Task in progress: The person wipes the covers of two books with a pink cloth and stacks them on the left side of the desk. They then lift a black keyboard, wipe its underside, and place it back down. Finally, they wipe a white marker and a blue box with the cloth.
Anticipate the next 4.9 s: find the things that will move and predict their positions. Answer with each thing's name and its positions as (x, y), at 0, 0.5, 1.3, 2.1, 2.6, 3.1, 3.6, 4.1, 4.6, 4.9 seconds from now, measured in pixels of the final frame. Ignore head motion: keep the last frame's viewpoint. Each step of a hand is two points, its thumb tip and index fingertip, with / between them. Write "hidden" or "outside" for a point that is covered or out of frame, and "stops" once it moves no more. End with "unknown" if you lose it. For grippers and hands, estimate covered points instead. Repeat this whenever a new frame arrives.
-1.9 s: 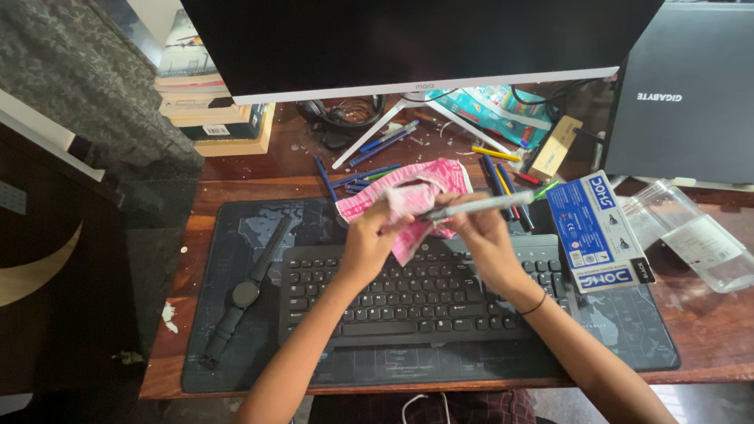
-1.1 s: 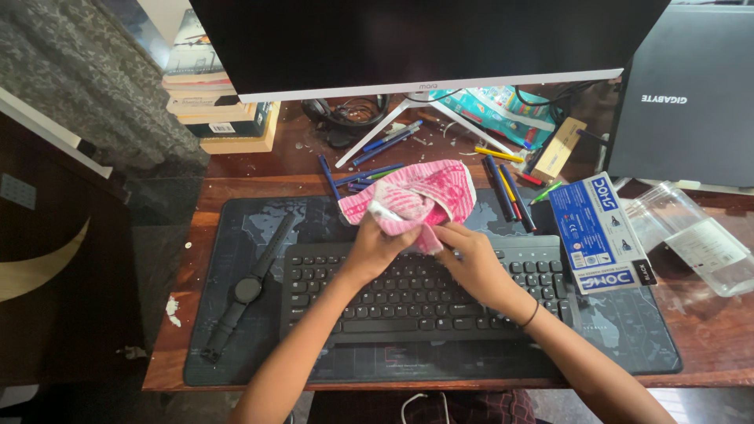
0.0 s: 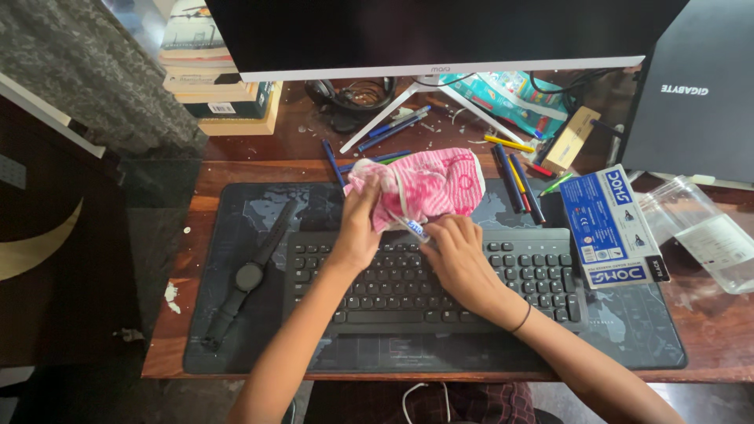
white marker with black cap: (409, 225) (397, 234) (405, 237) (453, 219) (414, 221) (404, 212) (408, 208) (405, 207) (399, 204) (398, 206)
left hand: (371, 179)/(394, 177) (345, 177)/(370, 173) (368, 177)/(391, 175) (405, 200)/(415, 182) (431, 226)/(431, 189) (411, 202)/(415, 205) (407, 210)/(415, 214) (411, 213)/(416, 203) (404, 206)/(403, 191) (404, 205)/(402, 198)
right hand: (424, 251)/(426, 228) (420, 262)/(414, 235) (425, 272)/(424, 247) (444, 236)/(447, 196) (438, 246)/(429, 220) (430, 248)/(441, 235) (437, 236)/(443, 219) (453, 230)/(455, 220) (446, 231)/(451, 215) (445, 233)/(446, 223)

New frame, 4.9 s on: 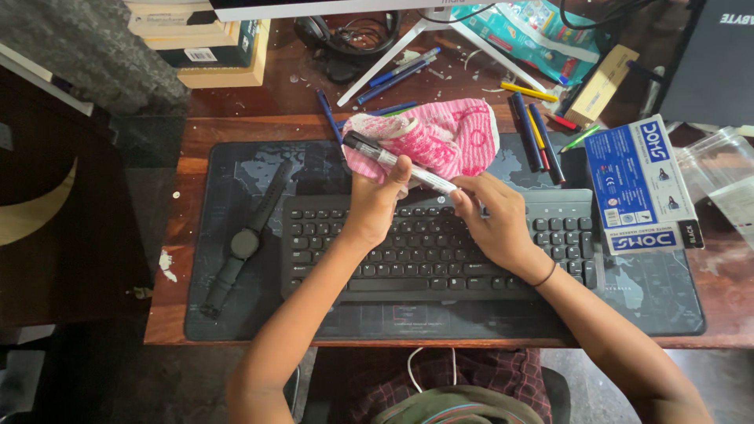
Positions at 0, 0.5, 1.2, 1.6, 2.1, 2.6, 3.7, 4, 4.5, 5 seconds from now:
pink striped cloth: (426, 138) (429, 138) (426, 142) (401, 135) stops
white marker with black cap: (401, 164) (408, 165) (502, 131) (623, 141) (583, 157) (627, 123) (523, 132) (523, 134) (613, 142) (494, 143)
blue and white DOMS box: (640, 186) (640, 186) (640, 186) (655, 181) (633, 153) (538, 103) (503, 79) (504, 81) (502, 84) (507, 87)
left hand: (406, 164)/(405, 154) (422, 170)/(420, 157) (451, 176)/(412, 130) (542, 220)/(563, 153) (612, 188)/(655, 152) (507, 110)/(516, 68) (485, 114)/(496, 70) (485, 112)/(498, 70) (486, 114)/(499, 72) (492, 122)/(508, 80)
right hand: (453, 194)/(454, 181) (457, 194)/(455, 189) (527, 148)/(534, 137) (649, 165)/(659, 145) (597, 189)/(612, 158) (644, 132)/(657, 87) (528, 143)/(550, 116) (532, 141)/(561, 116) (586, 140)/(602, 114) (503, 161)/(496, 137)

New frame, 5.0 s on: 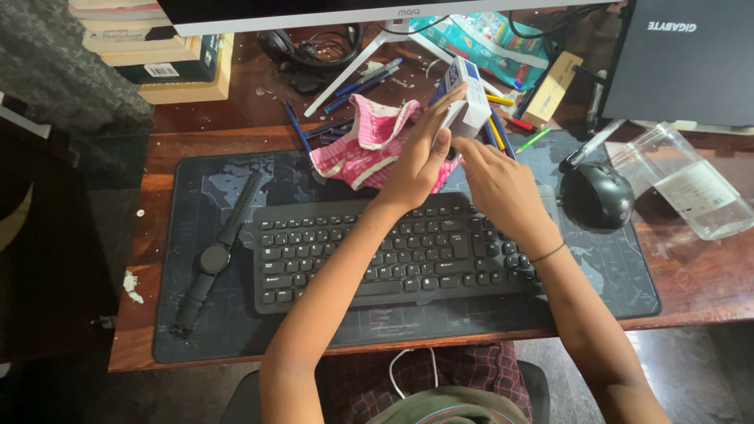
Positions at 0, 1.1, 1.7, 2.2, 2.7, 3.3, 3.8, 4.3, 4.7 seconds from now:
white marker with black cap: (455, 151) (455, 153) (495, 154) (520, 152) (452, 162) (447, 148) hidden hidden hidden
right hand: (464, 167)/(456, 146) (450, 174)/(453, 148) (498, 143)/(508, 123) (552, 162)/(565, 145) (450, 173)/(451, 152) (483, 146)/(481, 139) (472, 168)/(447, 150) (471, 171)/(446, 153) (477, 167)/(456, 151)

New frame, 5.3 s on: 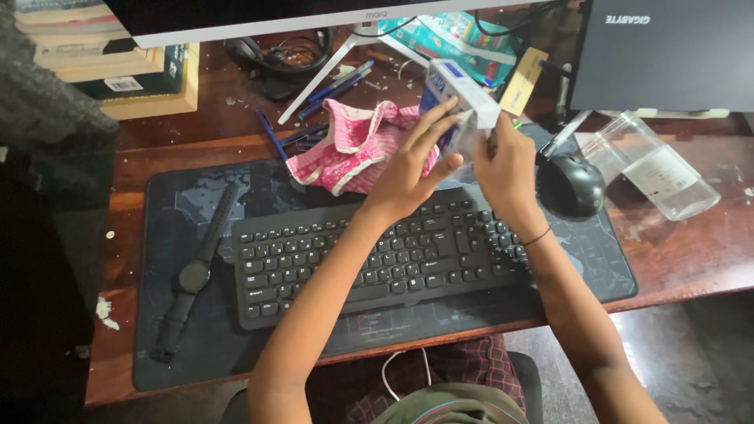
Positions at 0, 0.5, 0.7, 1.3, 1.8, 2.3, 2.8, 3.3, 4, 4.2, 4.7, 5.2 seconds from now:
pink striped cloth: (353, 151) (353, 151) (353, 151) (406, 156) (322, 173) (220, 193) (225, 183) (234, 180) (247, 179) (246, 180) (255, 177) (268, 164)
blue and white DOMS box: (459, 108) (565, 127) (556, 148) (557, 158) (557, 158) (557, 158) (557, 158) (557, 158) (557, 158) (551, 163) (562, 181) (562, 181)
white marker with black cap: (564, 134) (564, 134) (564, 134) (564, 134) (564, 134) (564, 134) (564, 134) (564, 134) (564, 134) (564, 134) (568, 140) (585, 118)
left hand: (461, 161)/(461, 117) (428, 144)/(431, 123) (412, 137)/(424, 110) (414, 150)/(406, 124) unknown
right hand: (478, 135)/(486, 131) (587, 158)/(591, 149) (571, 181)/(580, 165) (527, 186)/(514, 168) (393, 146)/(375, 152) (399, 164)/(398, 145) (429, 158)/(442, 148) (397, 203)/(422, 210) (564, 181)/(589, 170) (526, 215)/(585, 165) (579, 139)/(561, 134) (580, 118)/(589, 102)

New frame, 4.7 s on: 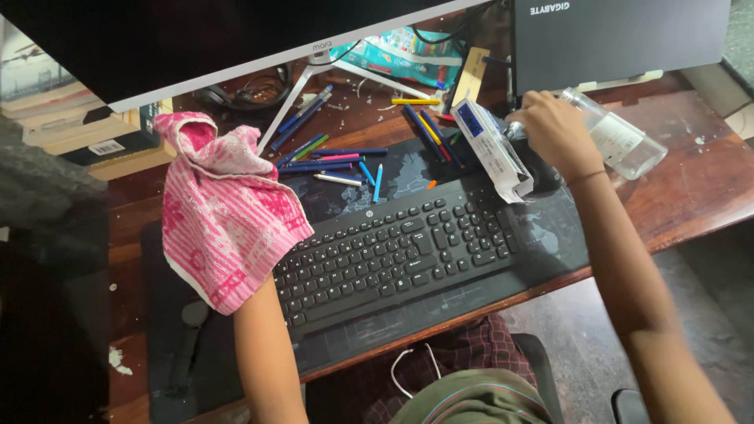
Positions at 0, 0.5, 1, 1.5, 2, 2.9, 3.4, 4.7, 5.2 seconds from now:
pink striped cloth: (227, 210) (239, 194) (314, 193) (309, 207) (302, 199) (298, 204) (300, 208) (309, 211) (311, 215)
white marker with black cap: (517, 125) (521, 103) (343, 148) (350, 200) (338, 179) (343, 178) (344, 185) hidden (328, 146)
left hand: (210, 160)/(221, 146) (215, 164)/(226, 147) (313, 180)/(319, 171) (309, 192)/(312, 179) (305, 191)/(308, 176) (303, 191)/(304, 176) (308, 191)/(308, 174) (307, 200)/(305, 181) (312, 204)/(310, 185)
right hand: (526, 122)/(510, 121) (518, 103)/(522, 87) (342, 161)/(341, 139) (336, 199)/(341, 165) (347, 184)/(344, 184) (353, 175)/(360, 180) (349, 175)/(340, 177) (345, 187)/(336, 170) (361, 171)/(363, 158)

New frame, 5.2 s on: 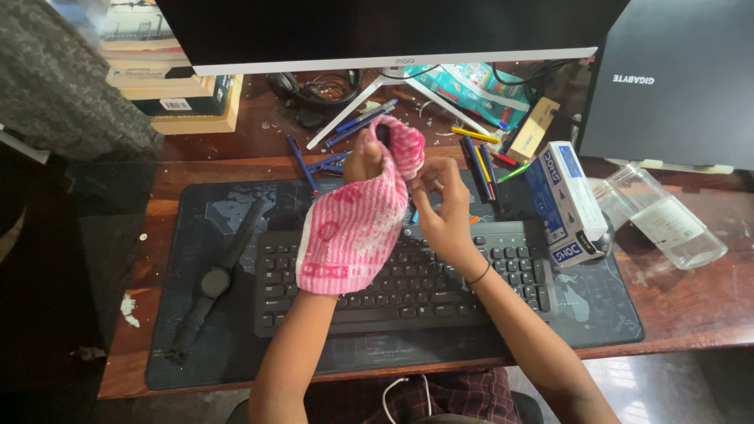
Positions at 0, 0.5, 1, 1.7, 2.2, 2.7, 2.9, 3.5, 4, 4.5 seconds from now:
pink striped cloth: (357, 214) (382, 229) (374, 261) (388, 263) (385, 260) (390, 267) (392, 264) (393, 263) stops
white marker with black cap: (395, 153) hidden hidden (443, 204) (446, 181) (436, 195) (439, 188) (437, 193) (440, 199) (445, 196)
left hand: (362, 204)/(362, 185) (413, 190)/(408, 162) (428, 217)/(409, 182) (438, 224)/(428, 172) (411, 200)/(398, 174) (424, 204)/(407, 181) (412, 198)/(411, 179) (402, 199)/(410, 180) (408, 203)/(420, 184) (405, 203)/(424, 181)
right hand: (416, 183)/(422, 171) (416, 175)/(430, 154) (433, 216)/(427, 190) (443, 208)/(446, 190) (469, 179)/(470, 171) (458, 192)/(458, 193) (443, 197)/(453, 178) (448, 203)/(447, 186) stops

